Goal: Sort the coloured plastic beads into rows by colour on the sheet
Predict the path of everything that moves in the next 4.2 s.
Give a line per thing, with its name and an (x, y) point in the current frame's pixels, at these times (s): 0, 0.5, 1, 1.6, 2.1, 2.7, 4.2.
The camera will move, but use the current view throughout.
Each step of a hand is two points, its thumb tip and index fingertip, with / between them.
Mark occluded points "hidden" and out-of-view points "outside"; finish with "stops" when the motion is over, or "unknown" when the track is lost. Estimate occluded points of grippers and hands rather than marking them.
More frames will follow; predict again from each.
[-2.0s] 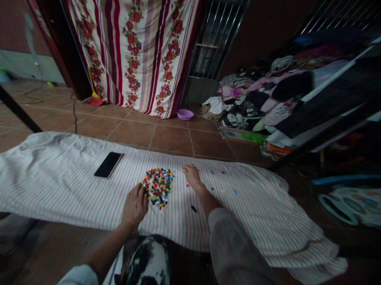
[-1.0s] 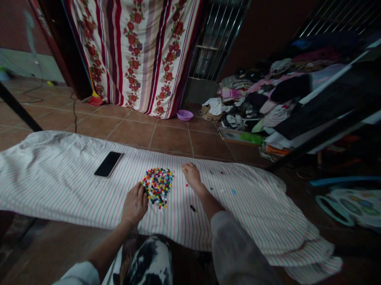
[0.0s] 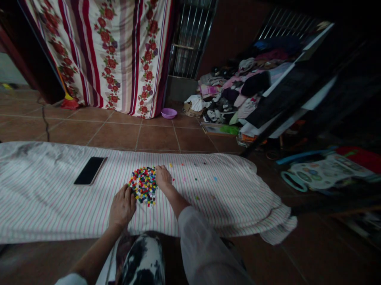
pale orange plastic bead: (157, 169) (168, 173) (203, 188) (212, 196) (214, 196) stops
right hand: (160, 172)/(155, 170) (170, 177)/(166, 174) (204, 189)/(200, 187) (213, 198)/(208, 196) (216, 199)/(212, 196) (216, 198)/(213, 194) (156, 203)/(155, 203)

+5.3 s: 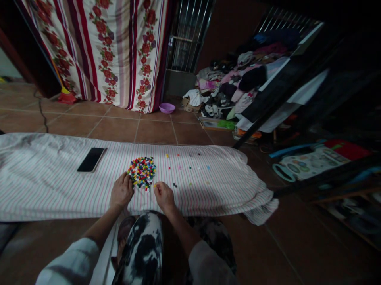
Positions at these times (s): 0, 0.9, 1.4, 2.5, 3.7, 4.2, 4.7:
yellow plastic bead: (155, 185) (157, 181) (170, 158) stops
left hand: (131, 183)/(132, 177) (131, 182)/(132, 177) (131, 181)/(132, 176) (132, 181)/(132, 175) (144, 189)/(144, 175) (146, 182)/(146, 171) (149, 171)/(147, 162)
right hand: (157, 187)/(155, 187) (159, 184)/(157, 182) (172, 161)/(170, 160) (172, 156)/(169, 156) (156, 177)/(151, 168) stops

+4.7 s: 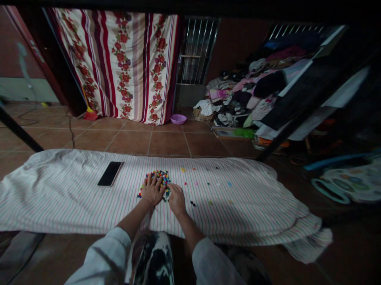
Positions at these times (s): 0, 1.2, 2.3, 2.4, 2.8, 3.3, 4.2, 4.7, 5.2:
dark grey plastic bead: hidden hidden hidden hidden hidden hidden (161, 189) (162, 186) (183, 191)
left hand: (164, 187)/(162, 177) (166, 198)/(166, 187) (151, 198)/(144, 186) (150, 198)/(146, 186) (149, 198)/(147, 186) (146, 199)/(144, 186) stops
right hand: (173, 193)/(166, 184) (176, 193)/(170, 185) (175, 194)/(169, 187) (175, 194)/(169, 187) (171, 191)/(167, 188) (164, 194)/(162, 189) (161, 192)/(159, 191) (164, 189)/(161, 187) (184, 193)/(181, 191)

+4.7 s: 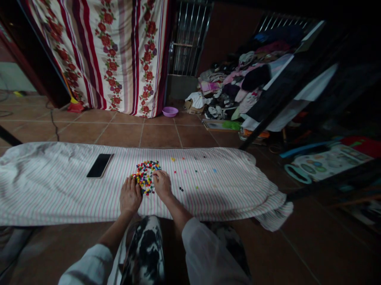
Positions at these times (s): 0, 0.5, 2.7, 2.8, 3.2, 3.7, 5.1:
dark grey plastic bead: (153, 174) (172, 177) (226, 186) stops
right hand: (155, 177)/(152, 175) (173, 180)/(171, 178) (230, 191)/(226, 185) (231, 191)/(227, 185) (224, 189)/(221, 185) (167, 191)/(163, 189) (148, 185)/(146, 182)

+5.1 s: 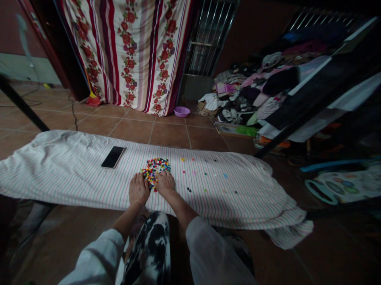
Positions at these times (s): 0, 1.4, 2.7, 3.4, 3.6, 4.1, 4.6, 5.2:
dark grey plastic bead: (157, 178) (186, 183) (239, 194) stops
left hand: (146, 181)/(144, 173) (146, 181)/(144, 173) (146, 182)/(144, 175) (148, 182)/(147, 172) (149, 182)/(148, 172) (148, 183)/(150, 173) (143, 183)/(145, 175) (153, 190)/(147, 177)
right hand: (157, 181)/(155, 179) (186, 185)/(184, 182) (241, 197)/(238, 192) (243, 201)/(239, 191) (239, 198)/(236, 190) (169, 184)/(166, 182) (158, 180)/(156, 180) (157, 177)/(158, 179)

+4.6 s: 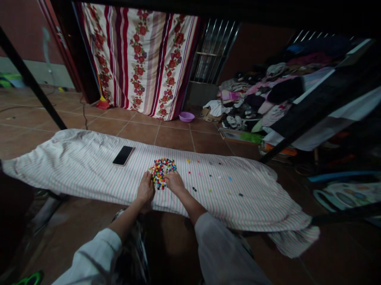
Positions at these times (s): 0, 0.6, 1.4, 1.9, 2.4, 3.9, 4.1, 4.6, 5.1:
small dark plastic bead: hidden hidden (165, 174) (173, 177) (196, 183) (240, 197) (234, 192) (237, 199) (242, 197)
left hand: (151, 181)/(152, 173) (160, 188)/(154, 175) (163, 187)/(157, 175) (161, 185)/(160, 175) (164, 184)/(161, 175) (163, 184)/(163, 175) (159, 181)/(158, 172) (159, 185)/(158, 175) unknown
right hand: (166, 178)/(163, 179) (165, 176)/(165, 178) (165, 176)/(165, 176) (173, 182)/(172, 180) (198, 186)/(196, 185) (244, 201)/(241, 197) (237, 196)/(233, 191) (239, 204)/(234, 199) (247, 205)/(242, 199)

